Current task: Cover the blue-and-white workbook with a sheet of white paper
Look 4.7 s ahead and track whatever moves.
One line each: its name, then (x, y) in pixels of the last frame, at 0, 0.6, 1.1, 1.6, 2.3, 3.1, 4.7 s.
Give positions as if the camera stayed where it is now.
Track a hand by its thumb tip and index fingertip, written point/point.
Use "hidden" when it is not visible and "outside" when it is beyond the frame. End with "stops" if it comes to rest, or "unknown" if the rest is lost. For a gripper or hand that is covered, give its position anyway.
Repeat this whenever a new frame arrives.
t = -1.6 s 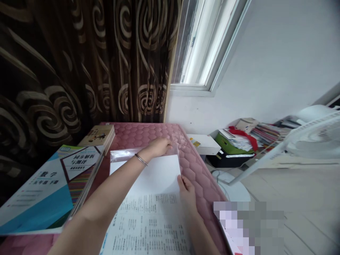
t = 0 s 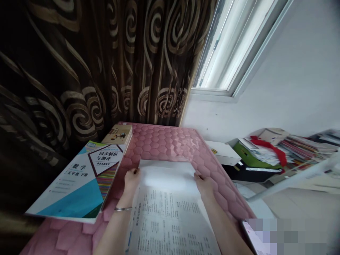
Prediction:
left hand: (138, 169)/(140, 176) (138, 172)/(139, 176) (139, 171)/(140, 178) (138, 172)/(139, 178) (138, 171)/(137, 177) (136, 173)/(138, 177) (135, 179)/(137, 183)

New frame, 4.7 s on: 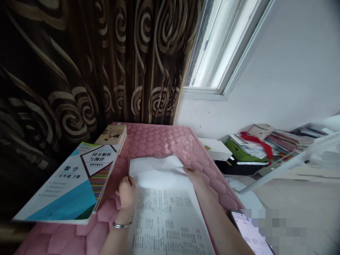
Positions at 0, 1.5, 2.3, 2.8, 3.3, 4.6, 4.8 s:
left hand: (130, 178)/(132, 182) (181, 170)/(180, 169) (183, 174)/(182, 173) (183, 175)/(182, 173) (184, 175)/(185, 172) (184, 174)/(185, 172) (170, 173)/(171, 167)
right hand: (185, 167)/(183, 170) (186, 169)/(184, 170) (189, 171)/(187, 172) (190, 178)/(189, 180) (191, 174)/(189, 173) (194, 177)/(192, 179) (195, 176)/(192, 178)

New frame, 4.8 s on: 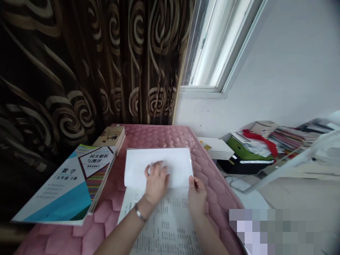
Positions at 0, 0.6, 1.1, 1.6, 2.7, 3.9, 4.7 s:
left hand: (165, 173)/(166, 168) (130, 173)/(129, 177) (131, 173)/(132, 177) (129, 173)/(130, 177) (127, 172)/(126, 174) (157, 178)/(155, 169) (145, 159)/(141, 153)
right hand: (190, 176)/(188, 178) (185, 167)/(184, 173) (187, 169)/(187, 176) (185, 170)/(184, 176) (185, 171)/(186, 171) (178, 157)/(180, 156) (161, 162)/(167, 155)

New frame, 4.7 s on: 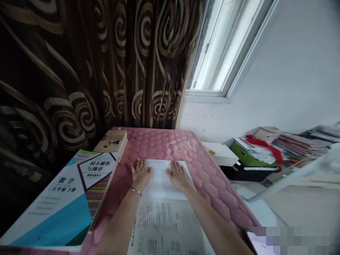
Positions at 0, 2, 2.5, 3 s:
left hand: (150, 167)/(145, 160) (143, 190)/(142, 181) (142, 189)/(141, 180) (197, 192)/(189, 178)
right hand: (167, 170)/(172, 162) (137, 160)/(144, 160) (160, 172)/(163, 175) (187, 175)/(191, 177)

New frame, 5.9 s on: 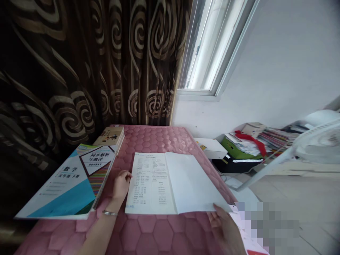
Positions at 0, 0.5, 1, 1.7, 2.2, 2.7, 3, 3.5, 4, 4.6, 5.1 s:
workbook with a tan-and-white back in a clear plastic cover: (171, 181) (163, 182) (154, 182) stops
left hand: (127, 177)/(131, 177) (130, 179)/(133, 175) (130, 177)/(131, 171) (132, 199)/(129, 196) (134, 190)/(131, 184) (145, 202)/(147, 187) (136, 200)/(137, 188) (133, 195)/(136, 187) (154, 165)/(152, 158) (150, 183)/(148, 171) (143, 190)/(144, 178)

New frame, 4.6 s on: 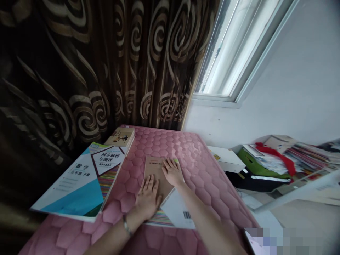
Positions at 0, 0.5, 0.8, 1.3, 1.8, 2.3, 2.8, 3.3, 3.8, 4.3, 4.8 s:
left hand: (159, 191)/(157, 177) (151, 197)/(153, 184) (148, 198)/(150, 185) (151, 209)/(154, 194) (155, 221)/(153, 199) (155, 221)/(153, 198) (155, 203)/(155, 192) (161, 172)/(159, 162) (162, 172)/(160, 163) (150, 197)/(150, 184) (149, 197)/(147, 195)
right hand: (164, 168)/(164, 161) (177, 215)/(173, 198) (153, 235)/(150, 208) (150, 224)/(143, 222) (143, 177)/(142, 169) (145, 168)/(150, 159) (163, 165)/(169, 159) (167, 167)/(171, 160) (169, 204)/(174, 189) (176, 207)/(179, 193) (177, 207)/(176, 194)

